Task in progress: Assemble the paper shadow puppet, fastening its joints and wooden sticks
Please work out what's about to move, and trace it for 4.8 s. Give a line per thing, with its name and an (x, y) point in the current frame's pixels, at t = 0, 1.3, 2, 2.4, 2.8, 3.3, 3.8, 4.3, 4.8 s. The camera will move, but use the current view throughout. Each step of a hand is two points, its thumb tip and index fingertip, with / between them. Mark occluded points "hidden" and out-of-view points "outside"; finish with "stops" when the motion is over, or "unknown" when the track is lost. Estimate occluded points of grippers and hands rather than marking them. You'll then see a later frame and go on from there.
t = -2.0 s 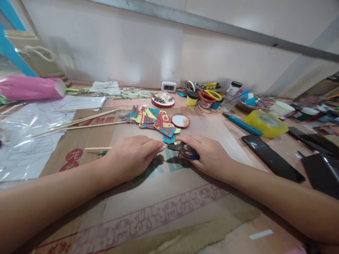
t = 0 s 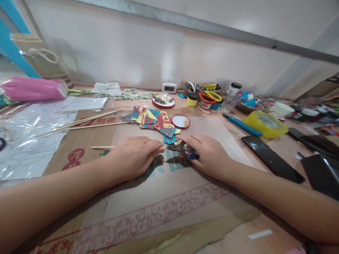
thin wooden stick: (105, 147) (104, 148) (103, 148) (99, 143) (103, 144) (104, 148) (103, 150) (103, 145) (104, 144)
left hand: (161, 149)/(157, 153) (158, 149)/(164, 146) (160, 149)/(161, 150) (160, 151)/(163, 148) (161, 147)/(159, 148) (160, 150)/(158, 151) (161, 149)/(158, 151) (161, 148)/(161, 151) (164, 147)/(158, 149)

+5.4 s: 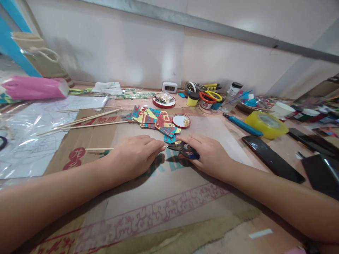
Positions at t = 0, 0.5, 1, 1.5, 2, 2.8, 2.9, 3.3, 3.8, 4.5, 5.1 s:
thin wooden stick: (103, 149) (102, 140) (105, 147) (104, 147) (102, 141) (104, 150) (104, 151) (103, 152) (103, 148) (104, 150) (104, 145)

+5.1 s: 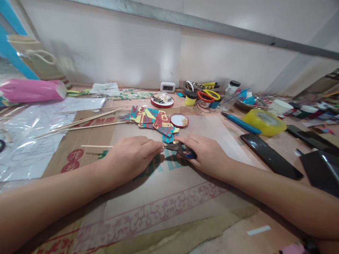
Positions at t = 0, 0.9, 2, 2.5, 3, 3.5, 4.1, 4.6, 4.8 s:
thin wooden stick: (101, 146) (101, 153) (98, 153) (99, 150) (99, 151) (89, 145) (100, 141) (101, 145) (100, 145)

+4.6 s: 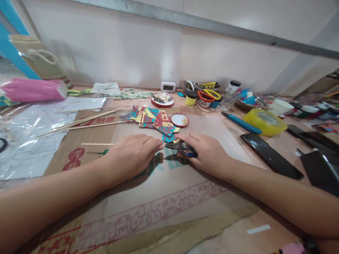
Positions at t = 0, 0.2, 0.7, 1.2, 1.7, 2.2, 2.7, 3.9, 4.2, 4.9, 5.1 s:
thin wooden stick: (102, 144) (101, 144) (102, 145) (99, 143) (102, 144) (102, 150) (100, 151) (100, 146) (101, 149) stops

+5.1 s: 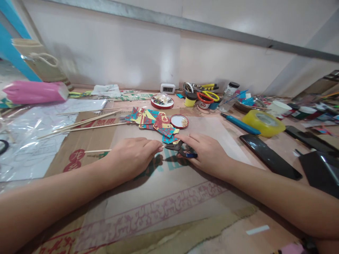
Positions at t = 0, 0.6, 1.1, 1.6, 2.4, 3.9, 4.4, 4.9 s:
thin wooden stick: (101, 150) (91, 147) (101, 145) (102, 148) (101, 146) (102, 148) (95, 146) (91, 134)
left hand: (156, 149)/(157, 150) (155, 153)/(160, 149) (159, 147)/(155, 150) (158, 149)/(153, 153) (154, 148)/(157, 152) (158, 146)/(156, 151) (156, 152)/(158, 152) (143, 124)/(145, 124)
right hand: (181, 154)/(176, 138) (182, 158)/(176, 146) (181, 153)/(177, 138) (183, 153)/(176, 140) (183, 154)/(176, 141) (184, 152)/(178, 137) (183, 160)/(174, 153) (175, 167)/(176, 140)

